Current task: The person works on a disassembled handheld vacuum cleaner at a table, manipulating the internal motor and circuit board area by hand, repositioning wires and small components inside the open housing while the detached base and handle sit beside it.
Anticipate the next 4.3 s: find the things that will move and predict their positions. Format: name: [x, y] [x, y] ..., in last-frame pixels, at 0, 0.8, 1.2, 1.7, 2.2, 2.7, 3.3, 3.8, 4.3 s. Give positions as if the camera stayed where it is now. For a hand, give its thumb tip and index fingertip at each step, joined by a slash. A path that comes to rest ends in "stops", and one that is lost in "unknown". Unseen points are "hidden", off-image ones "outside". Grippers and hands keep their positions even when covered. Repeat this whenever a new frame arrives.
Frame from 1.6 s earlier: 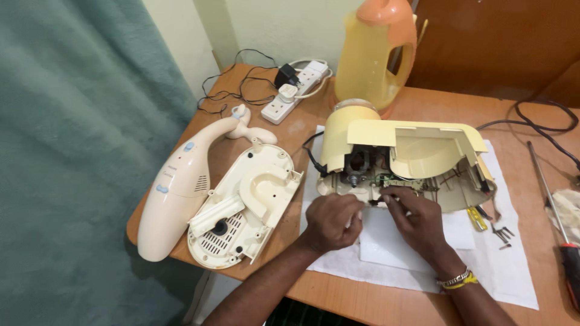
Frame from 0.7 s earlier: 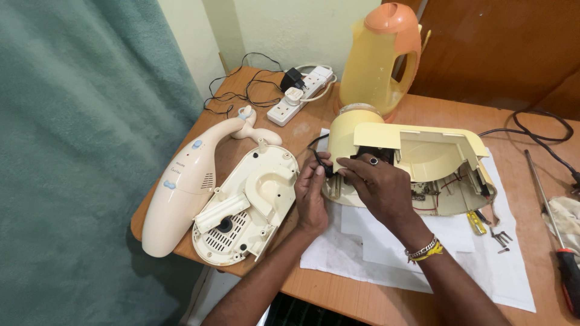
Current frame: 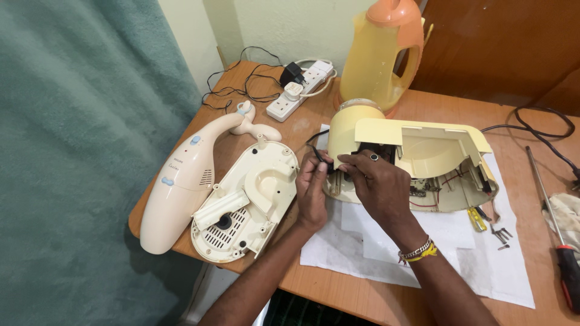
left hand: [324, 165]/[330, 165] [325, 164]/[329, 157] [339, 172]/[327, 158] [314, 170]/[330, 146] [334, 176]/[331, 144] [332, 165]/[333, 141] [327, 161]/[329, 139] [332, 177]/[322, 146] [321, 181]/[312, 155]
right hand: [343, 166]/[341, 157] [342, 165]/[340, 156] [344, 168]/[344, 158] [331, 180]/[331, 171] [330, 172]/[331, 173] [327, 174]/[330, 174] [327, 175]/[329, 176] [359, 175]/[347, 168] [338, 164]/[338, 156]

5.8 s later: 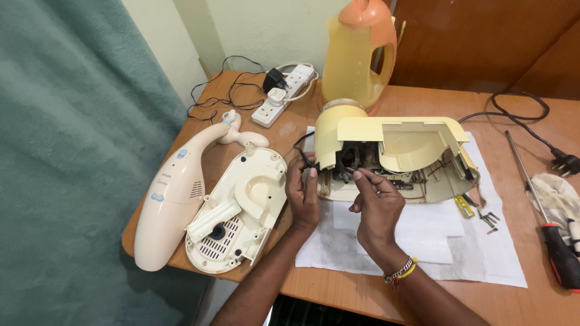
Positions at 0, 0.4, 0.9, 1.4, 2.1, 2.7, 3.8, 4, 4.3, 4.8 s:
thin black-tipped cleaning swab: [352, 171] [350, 180] [355, 174] [355, 166] [341, 181] [331, 180] [356, 189] [409, 187] [387, 193] [379, 192]
left hand: [313, 170]/[315, 160] [313, 170]/[314, 160] [312, 171]/[314, 161] [313, 171]/[315, 160] [311, 170]/[314, 161] [296, 175]/[311, 160] [308, 188]/[302, 178] [346, 204]/[343, 200] [368, 217]/[364, 215] [368, 206]/[359, 204]
right hand: [358, 176]/[358, 171] [357, 180]/[354, 177] [360, 180]/[363, 174] [363, 173]/[365, 166] [345, 185]/[344, 179] [338, 188]/[337, 183] [369, 193]/[370, 176] [419, 190]/[419, 183] [397, 197]/[391, 188] [391, 213]/[381, 202]

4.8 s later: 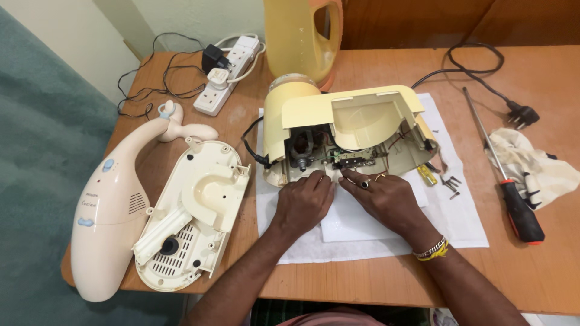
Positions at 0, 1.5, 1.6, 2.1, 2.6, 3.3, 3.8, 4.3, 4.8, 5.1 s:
thin black-tipped cleaning swab: [342, 170] [335, 164] [336, 164] [335, 166] [332, 165] [335, 164] [336, 169] [350, 175] [384, 167] [391, 158]
left hand: [332, 186]/[323, 186] [334, 185]/[327, 188] [334, 185]/[327, 188] [333, 187]/[327, 188] [329, 187]/[324, 190] [328, 185]/[323, 190] [329, 183]/[323, 190] [330, 183]/[322, 193] [336, 187]/[327, 192] [348, 190]/[340, 195]
right hand: [357, 190]/[345, 181] [345, 175]/[340, 165] [347, 173]/[340, 164] [348, 182]/[338, 170] [347, 178]/[339, 170] [345, 175]/[340, 168] [356, 181]/[340, 173] [361, 182]/[354, 176] [396, 172]/[390, 165] [400, 166]/[400, 155]

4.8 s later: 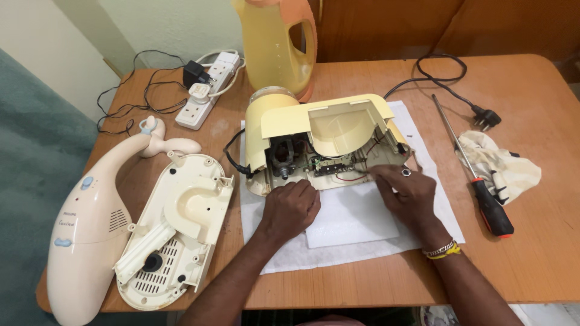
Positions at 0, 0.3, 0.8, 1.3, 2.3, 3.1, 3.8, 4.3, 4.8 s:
thin black-tipped cleaning swab: [363, 172] [369, 163] [363, 162] [362, 167] [368, 159] [353, 178] [363, 162] [363, 170] [353, 176]
left hand: [318, 193]/[310, 199] [331, 196]/[323, 201] [332, 199]/[321, 206] [330, 197]/[319, 204] [328, 194]/[316, 203] [329, 195]/[317, 201] [329, 194]/[317, 202] [328, 195]/[317, 201] [323, 199]/[315, 205]
right hand: [375, 176]/[369, 169] [378, 170]/[377, 159] [368, 170]/[367, 160] [370, 176]/[368, 169] [377, 172]/[375, 167] [362, 190]/[354, 181] [372, 170]/[371, 162] [369, 174]/[369, 170] [367, 184]/[359, 177]

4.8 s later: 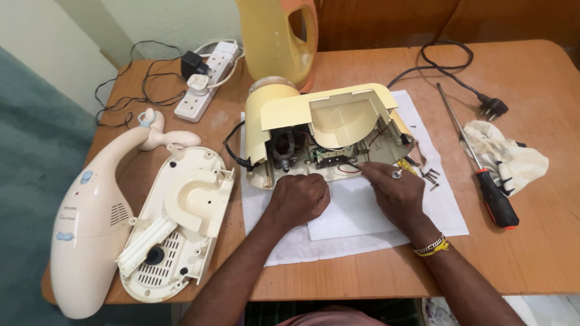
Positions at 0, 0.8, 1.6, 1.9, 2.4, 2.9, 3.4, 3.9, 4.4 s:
thin black-tipped cleaning swab: [356, 166] [322, 172] [322, 167] [320, 166] [323, 169] [321, 167] [320, 169] [314, 169] [329, 178]
left hand: [326, 190]/[318, 196] [322, 197]/[314, 197] [321, 193]/[312, 198] [322, 193]/[312, 199] [322, 194]/[312, 199] [322, 194]/[312, 200] [319, 194]/[310, 201] [317, 195]/[308, 202] [314, 193]/[303, 203]
right hand: [371, 174]/[363, 167] [332, 188]/[327, 182] [327, 176]/[326, 171] [325, 177]/[324, 170] [337, 186]/[326, 174] [327, 181]/[325, 170] [324, 182]/[327, 178] [324, 181]/[320, 175] [337, 173]/[333, 166]

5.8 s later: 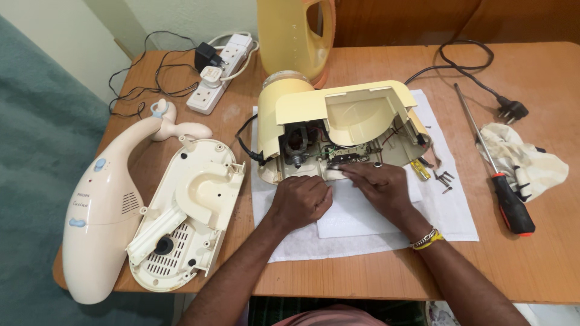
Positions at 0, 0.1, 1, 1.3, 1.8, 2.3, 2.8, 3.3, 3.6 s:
thin black-tipped cleaning swab: [337, 168] [342, 164] [338, 165] [339, 175] [335, 178] [375, 158] [381, 162] [389, 167] [376, 172]
left hand: [331, 189]/[318, 199] [330, 189]/[317, 199] [317, 184]/[312, 188] [315, 186]/[311, 188] [318, 185]/[313, 189] [343, 184]/[333, 184] [353, 187]/[336, 196] [352, 192]/[354, 182] [352, 189]/[356, 177]
right hand: [351, 172]/[350, 168] [349, 171]/[348, 164] [346, 173]/[342, 162] [348, 175]/[341, 164] [349, 177]/[345, 169] [386, 163]/[379, 153] [390, 167]/[383, 161] [396, 164]/[393, 157] [388, 174]/[383, 167]

